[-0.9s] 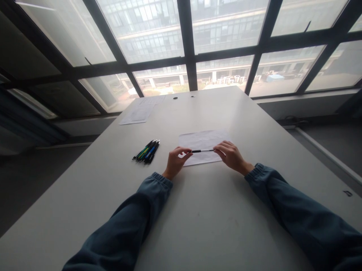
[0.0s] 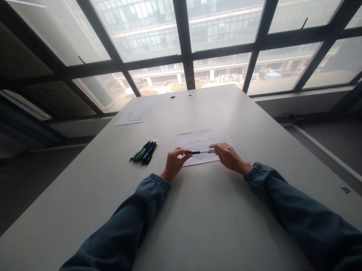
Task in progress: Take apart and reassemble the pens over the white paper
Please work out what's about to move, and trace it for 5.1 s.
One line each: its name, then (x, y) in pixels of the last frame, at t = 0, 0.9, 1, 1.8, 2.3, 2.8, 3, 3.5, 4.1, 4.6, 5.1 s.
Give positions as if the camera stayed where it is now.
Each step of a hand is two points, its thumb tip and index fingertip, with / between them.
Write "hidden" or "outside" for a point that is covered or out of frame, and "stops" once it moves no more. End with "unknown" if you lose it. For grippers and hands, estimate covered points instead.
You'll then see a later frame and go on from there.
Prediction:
left hand: (192, 155)/(191, 152) (193, 155)/(192, 152) (193, 155)/(191, 151) (181, 148)/(182, 148) (184, 153)/(184, 154) (189, 147)/(190, 147) (189, 148)/(191, 148) (191, 149)/(192, 150) (194, 152)/(193, 149) stops

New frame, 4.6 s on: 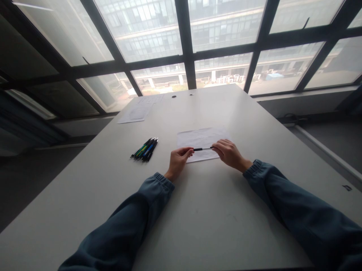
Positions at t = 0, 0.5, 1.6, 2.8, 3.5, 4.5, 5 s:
black and white pen: (205, 148) (205, 149) (206, 150) (206, 150) (206, 149) (207, 145) (213, 147)
left hand: (194, 150)/(193, 148) (195, 151)/(193, 148) (188, 146)/(190, 160) (192, 149)/(194, 161) (194, 149)/(195, 153) (195, 151)/(194, 149) (196, 154)/(200, 157)
right hand: (213, 149)/(211, 150) (212, 150)/(210, 147) (211, 151)/(213, 152) (211, 151)/(212, 152) (211, 150)/(213, 151) (212, 145)/(216, 137) (219, 137)/(217, 141)

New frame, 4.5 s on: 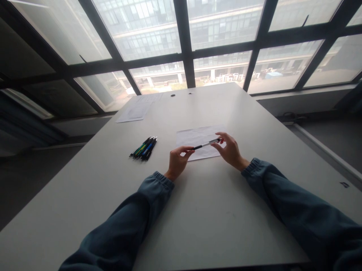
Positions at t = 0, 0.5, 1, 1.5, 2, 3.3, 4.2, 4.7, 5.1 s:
black and white pen: (206, 145) (212, 146) (221, 149) (225, 150) (218, 143) (219, 142) (217, 142) (224, 146) (209, 152)
white paper sheet: (201, 143) (201, 143) (201, 143) (201, 143) (203, 146) (214, 153) (214, 153) (212, 152) (211, 150)
left hand: (194, 150)/(193, 148) (195, 153)/(199, 156) (185, 147)/(188, 148) (183, 151)/(185, 140) (193, 155)/(193, 150) (200, 165)/(201, 153) (200, 165)/(201, 153) (193, 157)/(197, 148) (207, 174)/(211, 160)
right hand: (212, 144)/(215, 136) (218, 136)/(216, 140) (227, 131)/(227, 144) (227, 133)/(221, 136) (235, 130)/(218, 136) (208, 144)/(212, 147) (208, 145)/(212, 147) (219, 138)/(216, 136) (211, 155)/(201, 146)

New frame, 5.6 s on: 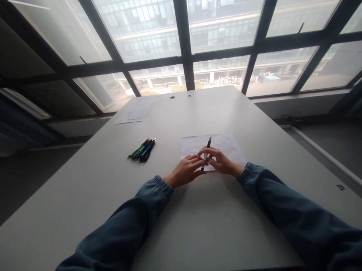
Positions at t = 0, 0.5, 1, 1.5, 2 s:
black and white pen: (206, 153) (214, 141) (246, 125) (254, 130) (254, 131)
left hand: (206, 174)/(209, 165) (201, 166)/(203, 156) (198, 163)/(200, 154) stops
right hand: (207, 158)/(199, 155) (211, 143)/(210, 136) (245, 127)/(243, 124) (254, 132)/(254, 130) (255, 132)/(255, 130)

